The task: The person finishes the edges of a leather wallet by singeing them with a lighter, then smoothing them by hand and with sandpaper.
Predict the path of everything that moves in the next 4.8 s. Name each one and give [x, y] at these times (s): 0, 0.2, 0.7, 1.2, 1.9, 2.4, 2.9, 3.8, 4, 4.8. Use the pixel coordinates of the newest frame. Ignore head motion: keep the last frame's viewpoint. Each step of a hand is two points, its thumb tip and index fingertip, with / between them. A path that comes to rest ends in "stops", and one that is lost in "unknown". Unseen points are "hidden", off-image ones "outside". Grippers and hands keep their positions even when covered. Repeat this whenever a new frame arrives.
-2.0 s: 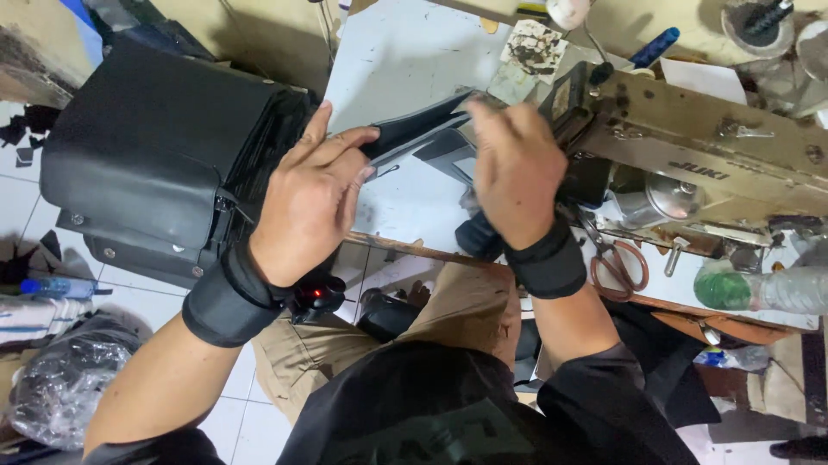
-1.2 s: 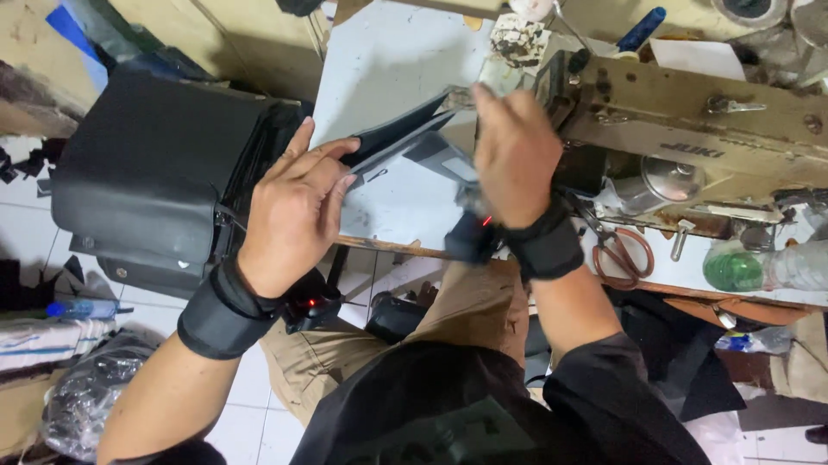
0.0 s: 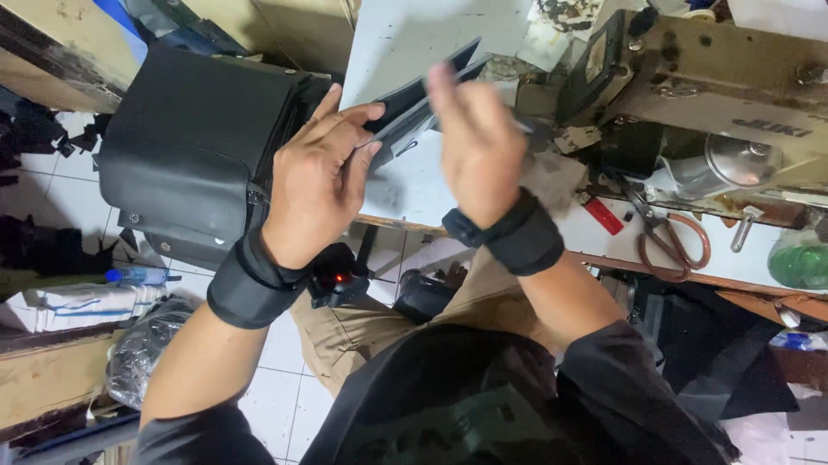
black leather wallet: [414, 110] [413, 110] [419, 102] [405, 110] [427, 98] [431, 95] [412, 99] [415, 95] [424, 99] [406, 102]
right hand: [436, 112]/[421, 74] [442, 119]/[418, 82] [423, 139]/[395, 104] [443, 134]/[410, 96] [495, 87]/[485, 45] [500, 93]/[479, 58] [437, 127]/[416, 87] [471, 90]/[453, 43] [500, 73]/[490, 24] [438, 110]/[423, 69]

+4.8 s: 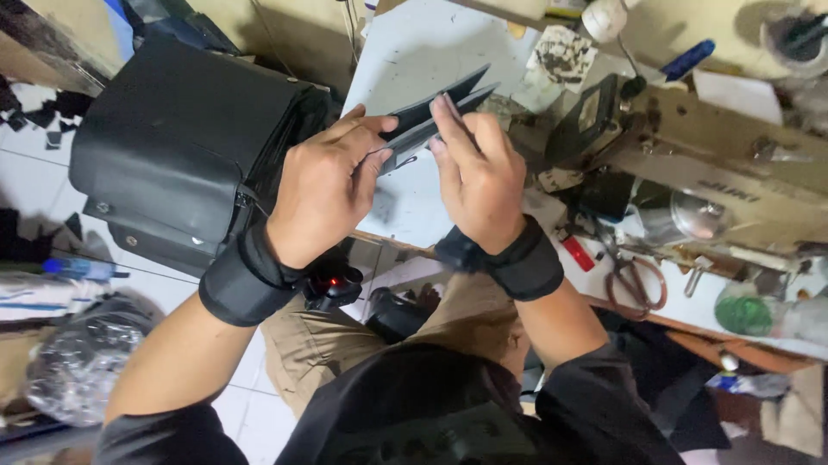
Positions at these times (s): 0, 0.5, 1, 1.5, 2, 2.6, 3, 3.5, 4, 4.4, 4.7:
black leather wallet: [420, 125] [413, 120] [437, 108] [430, 115] [416, 121] [443, 114] [430, 117] [430, 111] [442, 112] [436, 113] [428, 116]
right hand: [448, 136]/[441, 98] [437, 135]/[416, 94] [427, 144]/[410, 102] [441, 131]/[432, 88] [434, 134]/[418, 104] [508, 101]/[494, 67] [475, 120]/[464, 82] [442, 146]/[423, 110] [520, 91]/[517, 58] [451, 135]/[437, 98] [461, 116]/[451, 84]

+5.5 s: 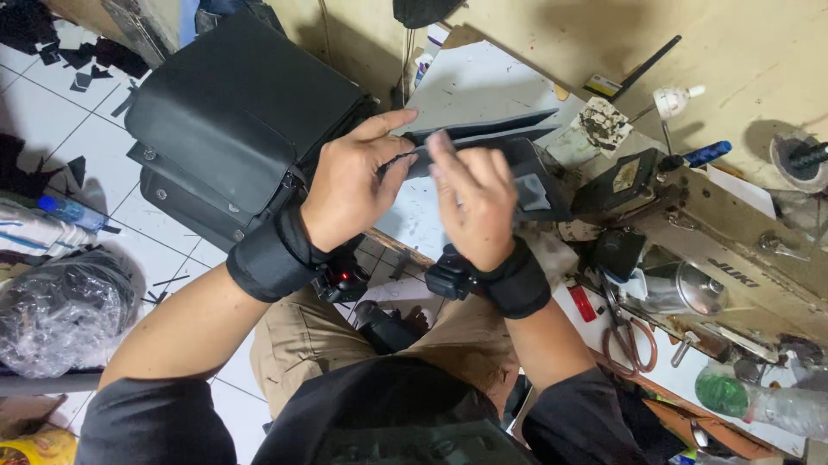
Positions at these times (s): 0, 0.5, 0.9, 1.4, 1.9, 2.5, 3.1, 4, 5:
black leather wallet: [472, 139] [472, 141] [479, 146] [469, 143] [470, 145] [476, 155] [471, 153] [480, 153] [424, 164]
gray-white sandpaper piece: [550, 252] [550, 252] [550, 252] [550, 252] [550, 252] [550, 252] [543, 242] [551, 228] [608, 201]
left hand: [408, 163]/[411, 150] [417, 163]/[415, 154] [415, 163]/[416, 153] [396, 118]/[391, 112] [398, 134]/[395, 122] [392, 146]/[382, 147] [372, 147]/[376, 141] [413, 150]/[407, 137] [460, 125]/[472, 102]
right hand: [434, 167]/[433, 133] [483, 160]/[484, 121] [540, 139]/[546, 107] [580, 130]/[587, 96] [574, 147]/[577, 116] [590, 265]/[590, 249] [553, 269]/[572, 245] [559, 236]/[559, 226] [628, 217]/[637, 185]

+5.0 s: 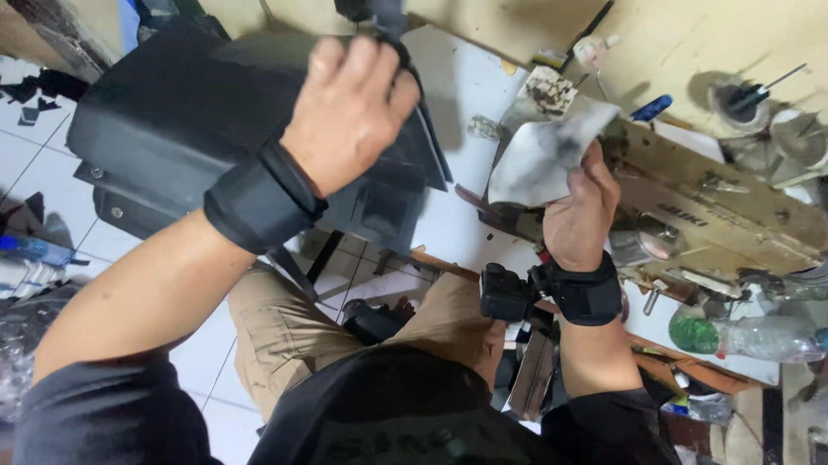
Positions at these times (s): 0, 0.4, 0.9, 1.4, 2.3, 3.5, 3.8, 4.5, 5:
black leather wallet: [356, 149] [351, 133] [368, 136] [370, 127] [369, 143] [341, 147] [337, 126] stops
gray-white sandpaper piece: [546, 158] [485, 212] [463, 221] [468, 206] [452, 195] [440, 191] [443, 190] [416, 203] [441, 183]
left hand: [383, 104]/[390, 79] [413, 187]/[423, 168] [411, 204]/[431, 183] [413, 201]/[440, 166] [405, 204]/[428, 166] [411, 180]/[426, 159] [406, 176]/[420, 156] [404, 175]/[418, 153] [402, 178]/[410, 154]
right hand: [571, 171]/[573, 137] [504, 206]/[509, 186] [464, 228]/[470, 209] [468, 214]/[478, 195] [445, 197]/[450, 172] [446, 213]/[446, 198] [447, 217]/[441, 193] [415, 219]/[431, 179] [439, 198]/[450, 186]

